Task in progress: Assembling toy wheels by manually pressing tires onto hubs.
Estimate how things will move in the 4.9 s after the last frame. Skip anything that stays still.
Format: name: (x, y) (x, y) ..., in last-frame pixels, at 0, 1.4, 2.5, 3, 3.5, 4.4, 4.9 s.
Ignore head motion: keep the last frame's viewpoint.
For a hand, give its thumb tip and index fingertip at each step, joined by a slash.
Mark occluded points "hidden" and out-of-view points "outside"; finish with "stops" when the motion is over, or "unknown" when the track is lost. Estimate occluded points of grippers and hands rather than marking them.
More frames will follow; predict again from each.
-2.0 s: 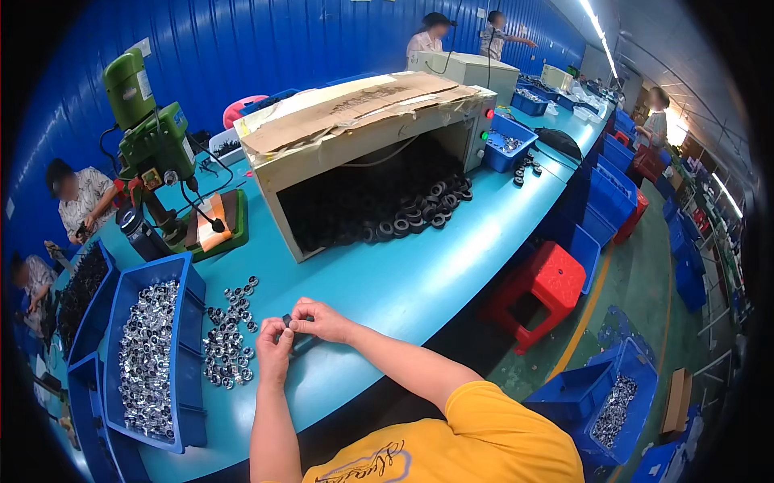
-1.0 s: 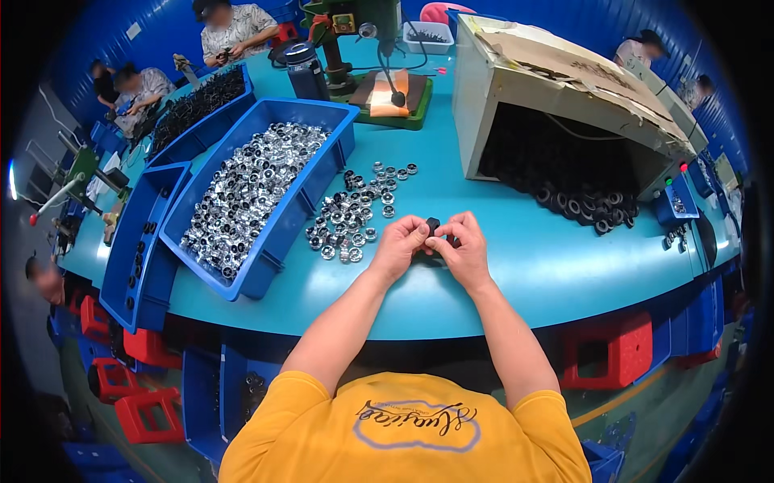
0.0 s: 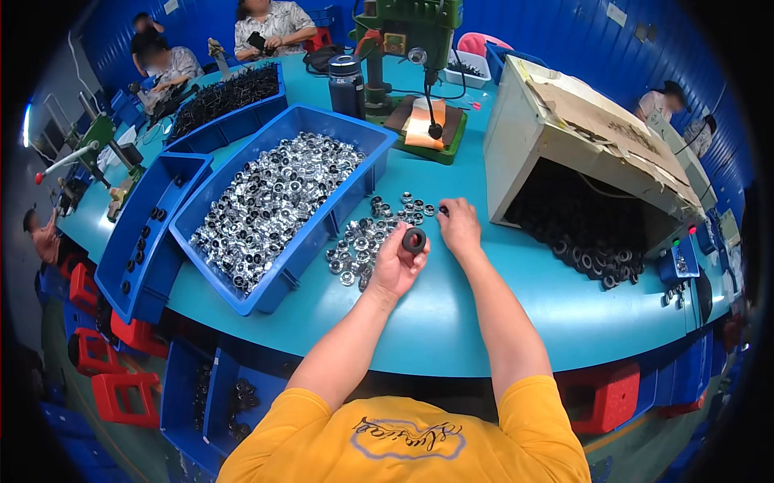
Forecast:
black rubber toy tire: (414, 240) (457, 260) (457, 259) (453, 259) (454, 262) (449, 257) (451, 254)
left hand: (396, 224)/(414, 235) (454, 270)/(452, 268) (449, 264)/(451, 265) (452, 268)/(446, 270) (450, 265)/(449, 262) (446, 258)/(452, 259) (444, 258)/(445, 259)
right hand: (441, 220)/(444, 206) (465, 260)/(466, 253) (450, 273)/(456, 271) (457, 265)/(456, 268) (463, 259)/(457, 268) (456, 265)/(453, 262) (451, 269)/(454, 262)

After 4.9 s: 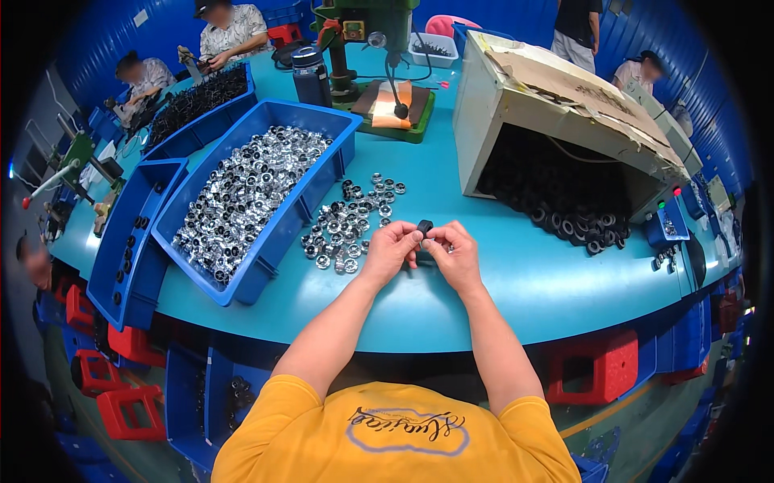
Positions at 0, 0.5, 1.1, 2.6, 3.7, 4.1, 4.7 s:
chrome wheel hub: hidden hidden (448, 228) (429, 234) (418, 241) stops
right hand: (426, 244)/(429, 237) (423, 244)/(427, 240) (440, 238)/(441, 221) (434, 234)/(434, 229) (425, 241)/(427, 228) (430, 234)/(432, 220) (421, 239)/(425, 234)

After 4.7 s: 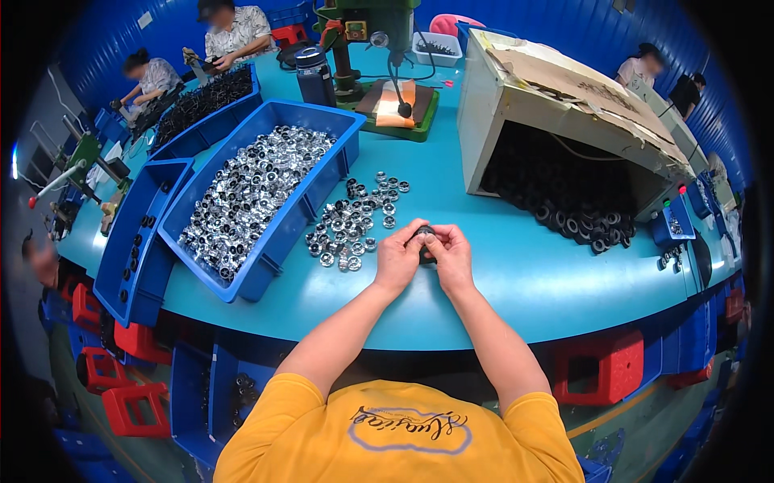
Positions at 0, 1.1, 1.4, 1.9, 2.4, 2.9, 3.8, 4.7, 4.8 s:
left hand: (422, 238)/(424, 225) (426, 249)/(430, 223) (432, 254)/(435, 227) (430, 251)/(432, 225) (431, 255)/(438, 230) (428, 245)/(433, 227) (421, 235)/(427, 227) stops

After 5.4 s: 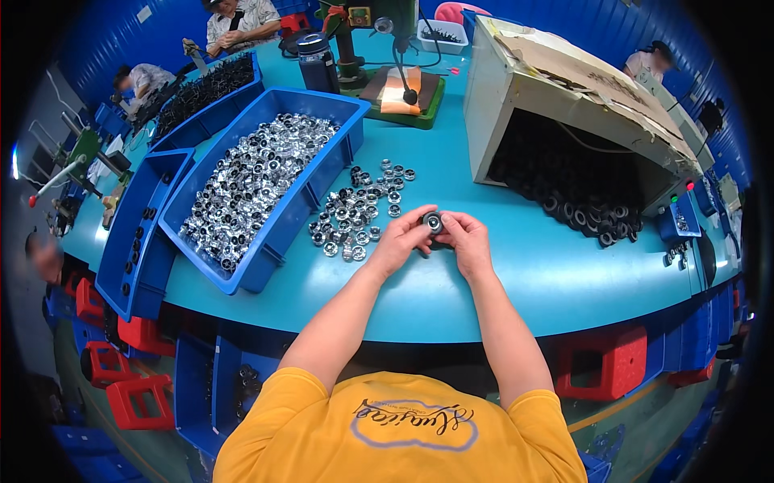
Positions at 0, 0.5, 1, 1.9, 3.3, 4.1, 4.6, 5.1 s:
left hand: (430, 233)/(432, 210) (432, 237)/(432, 216) (435, 238)/(436, 215) (437, 246)/(437, 220) (410, 210)/(431, 211) (413, 213)/(421, 220) (416, 212)/(422, 223) (429, 224)/(431, 218)
right hand: (445, 217)/(438, 215) (440, 221)/(436, 217) (442, 218)/(438, 216) (443, 218)/(435, 222) (445, 215)/(441, 209) (432, 225)/(433, 217) (426, 229)/(426, 219) (571, 222)/(580, 212)

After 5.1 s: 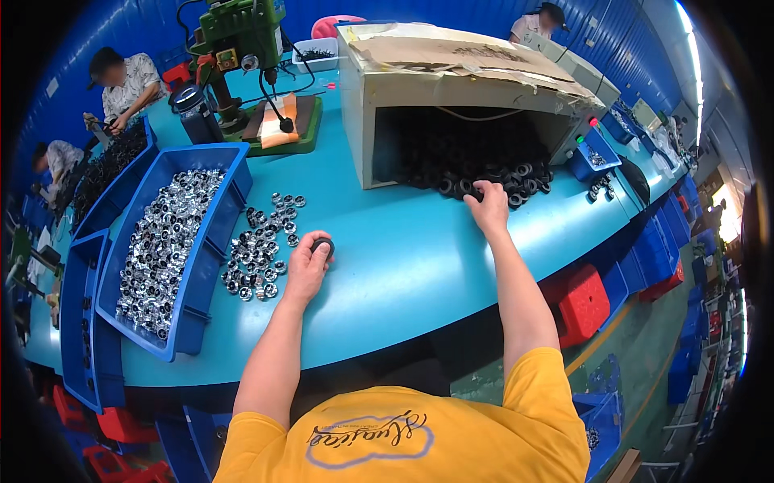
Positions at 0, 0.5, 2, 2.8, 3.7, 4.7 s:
black rubber toy tire: (322, 249) (325, 249) (330, 254) (337, 256) (212, 329) (213, 331)
chrome wheel hub: (325, 248) (327, 249) (330, 253) (336, 255) hidden (212, 330)
black rubber toy tire: hidden hidden hidden hidden (463, 193) (335, 263)
left hand: (327, 244)/(328, 238) (342, 256)/(328, 240) (321, 243)/(331, 247) (324, 247)/(336, 248) (206, 326)/(201, 324) (330, 275)/(331, 273)
right hand: (470, 197)/(477, 185) (466, 202)/(471, 191) (335, 252)/(341, 258) (342, 242)/(338, 259) (460, 198)/(465, 189) (339, 272)/(342, 274)

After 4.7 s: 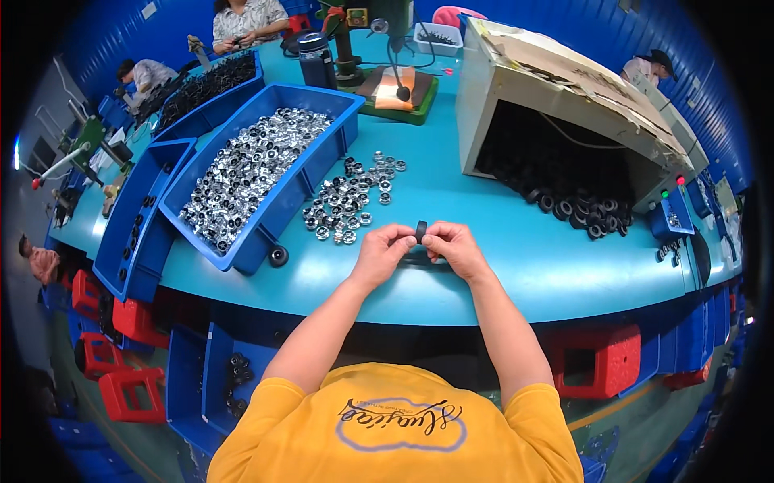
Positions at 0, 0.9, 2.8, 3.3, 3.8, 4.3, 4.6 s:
black rubber toy tire: (421, 231) (416, 243) (345, 209) (397, 227) (404, 235) stops
chrome wheel hub: (365, 219) (365, 219) (366, 218) (411, 231) (410, 242) stops
left hand: (413, 240)/(413, 239) (415, 244)/(417, 230) (336, 217)/(346, 211) (383, 223)/(394, 228) (405, 237)/(407, 233) stops
right hand: (422, 239)/(424, 243) (424, 238)/(422, 248) (371, 228)/(372, 211) (407, 243)/(416, 226) (407, 249)/(416, 235) (409, 244)/(413, 233) (410, 241)/(416, 233)

